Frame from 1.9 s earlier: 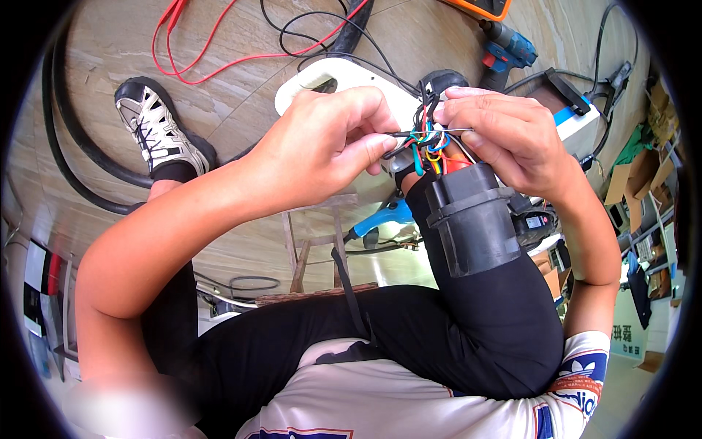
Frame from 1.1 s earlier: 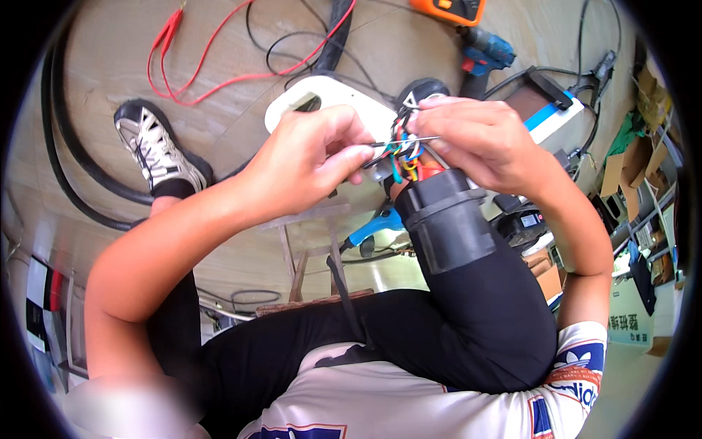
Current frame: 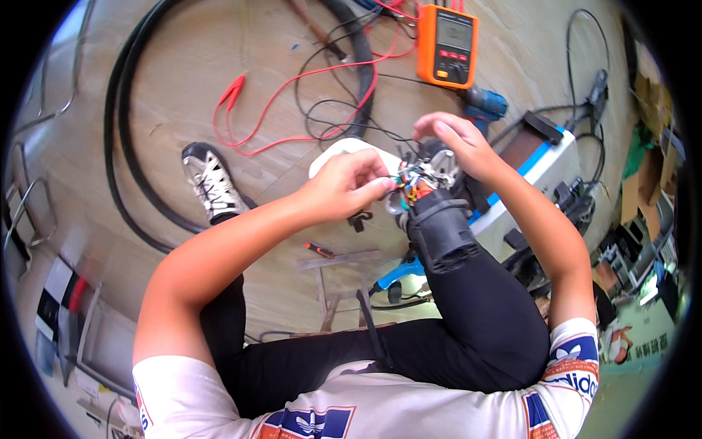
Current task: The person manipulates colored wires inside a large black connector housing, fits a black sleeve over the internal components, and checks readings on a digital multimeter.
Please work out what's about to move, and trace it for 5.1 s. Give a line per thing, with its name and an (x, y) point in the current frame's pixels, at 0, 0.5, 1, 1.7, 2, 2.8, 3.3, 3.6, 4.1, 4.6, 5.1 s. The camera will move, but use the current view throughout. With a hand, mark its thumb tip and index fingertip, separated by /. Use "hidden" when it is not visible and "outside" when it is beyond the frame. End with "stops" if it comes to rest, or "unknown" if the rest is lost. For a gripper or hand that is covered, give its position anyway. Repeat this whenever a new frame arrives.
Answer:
right hand: (434, 125)/(416, 129) (440, 75)/(446, 97) (440, 74)/(445, 95) (432, 122)/(428, 124) (431, 143)/(423, 141) (429, 165)/(421, 141) (431, 166)/(423, 144) (430, 167)/(421, 145) (428, 171)/(420, 151) (427, 170)/(417, 158) (427, 166)/(417, 161)

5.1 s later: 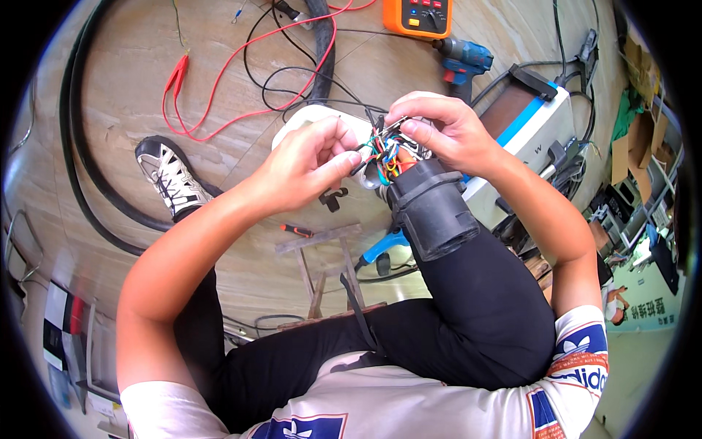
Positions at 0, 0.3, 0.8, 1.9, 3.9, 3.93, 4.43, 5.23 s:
charging gun with black plug head, exposed wires and white handle: (423, 190) (430, 192) (427, 197) (424, 189) (435, 183) (435, 182) (433, 175) (438, 199)
black test lead clip with metal pin: hidden (396, 138) (405, 128) (401, 130) (453, 121) (452, 122) (464, 136) (466, 159)
left hand: (357, 160)/(350, 155) (358, 160)/(349, 155) (356, 159)/(354, 157) (359, 155)/(356, 157) (369, 138)/(353, 142) (370, 138)/(353, 142) (363, 151)/(359, 145) (394, 145)/(397, 133)
right hand: (403, 127)/(390, 122) (412, 139)/(400, 128) (420, 151)/(411, 142) (404, 142)/(399, 130) (440, 77)/(420, 67) (441, 79)/(419, 71) (460, 103)/(431, 84) (438, 151)/(432, 139)

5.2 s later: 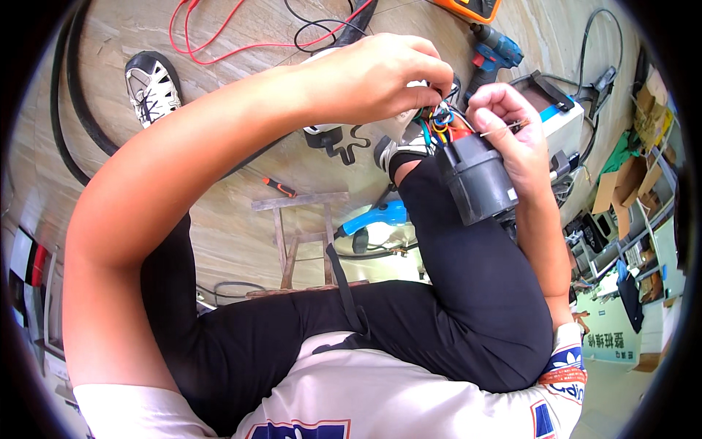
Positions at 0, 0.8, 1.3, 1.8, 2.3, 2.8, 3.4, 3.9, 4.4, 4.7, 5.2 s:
charging gun with black plug head, exposed wires and white handle: (469, 165) (460, 164) (448, 155) (352, 214) (271, 221) (217, 234) (156, 232) outside outside hidden hidden
black test lead clip with metal pin: (513, 125) (495, 122) (564, 142) (666, 269) (385, 242) (436, 80) (508, 213) outside hidden hidden hidden
left hand: (434, 98)/(439, 86) (403, 144)/(397, 134) (382, 150)/(393, 74) (289, 144)/(312, 122) (284, 274)/(292, 181) (201, 289)/(236, 188) (154, 321)/(166, 159) outside unknown
right hand: (480, 113)/(472, 103) (469, 125)/(467, 135) (454, 107)/(445, 122) (418, 208)/(370, 178) (355, 261)/(307, 220) (402, 54)/(393, 46) (439, 37)/(451, 13) (359, 274)/(283, 223) outside outside outside

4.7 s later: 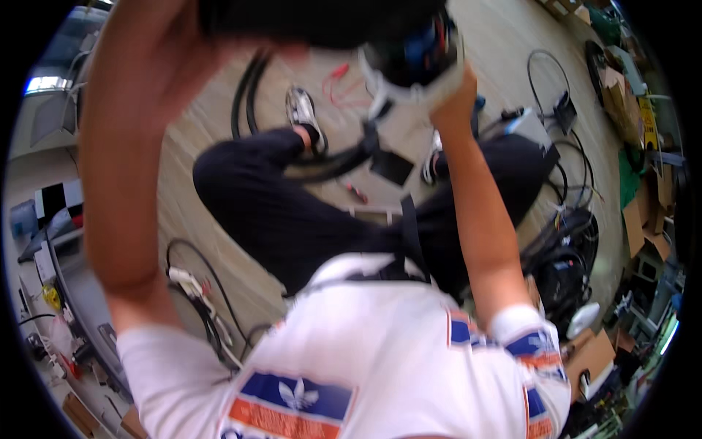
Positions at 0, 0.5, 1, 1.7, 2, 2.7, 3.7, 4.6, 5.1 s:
charging gun with black plug head, exposed wires and white handle: (367, 22) (461, 21) (477, 12) (528, 94) (543, 116) (543, 162) (550, 159) (541, 151) (490, 106)
left hand: outside (515, 63)/outside (572, 90)/outside (621, 157)/(632, 136) (625, 195)/(637, 170) (611, 265)/(633, 243) (622, 278)/(639, 235) (621, 300)/(632, 261) (520, 174)/(535, 138)
right hand: (416, 60)/(432, 55) (437, 61)/(447, 42) (416, 60)/(426, 35) (413, 49)/(434, 52) (411, 58)/(431, 57) (421, 68)/(440, 70) (435, 67)/(454, 69) (434, 70)/(449, 65) (433, 103)/(443, 94)

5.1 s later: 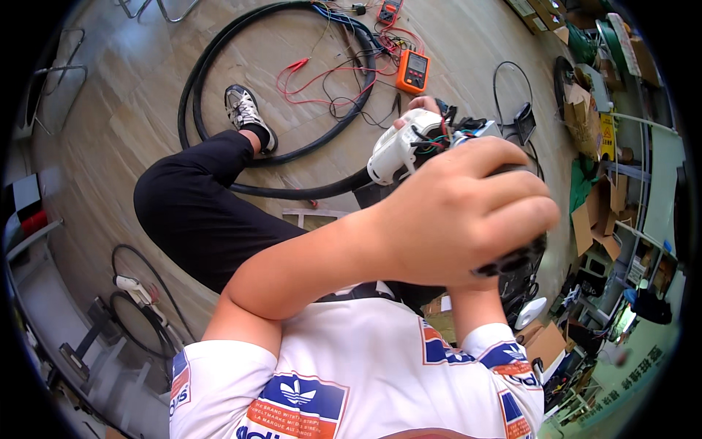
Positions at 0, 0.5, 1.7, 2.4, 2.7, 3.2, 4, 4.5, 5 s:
charging gun with black plug head, exposed wires and white handle: (466, 137) (428, 171) (390, 162) (389, 158) (388, 163) (387, 155) (375, 166) (373, 170) (371, 171)
red alligator clip test lead: (296, 66) (296, 66) (289, 69) (296, 76) (276, 85) (278, 74) stops
thin yellow-green wire: hidden (316, 33) (316, 33) (316, 33) (316, 33) (308, 37) (320, 20) stops
left hand: (506, 235)/(532, 210) (430, 161)/(448, 125) (279, 87)/(274, 75) (289, 91)/(282, 82) (267, 99)/(262, 90) (297, 62)/(293, 59) outside (330, 4)/(330, 3) (325, 8)/(323, 8)
right hand: (391, 116)/(403, 106) (392, 127)/(374, 119) (362, 131)/(361, 133) (362, 130)/(357, 139) (363, 132)/(352, 146) (360, 123)/(349, 140) (359, 136)/(356, 139) stops

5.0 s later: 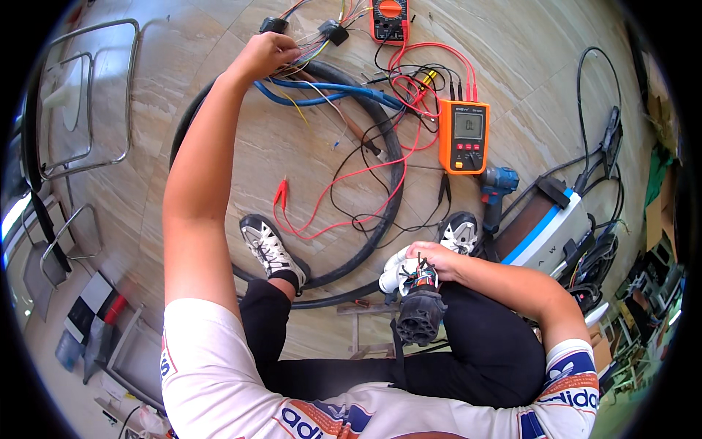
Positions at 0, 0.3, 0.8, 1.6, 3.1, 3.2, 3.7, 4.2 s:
left hand: (296, 52)/(294, 50) (286, 34)/(285, 30) (311, 52)/(305, 44) (315, 47)/(309, 39) (280, 38)/(269, 21) (279, 39)/(267, 23) (279, 43)/(271, 23) (282, 42)/(274, 26)

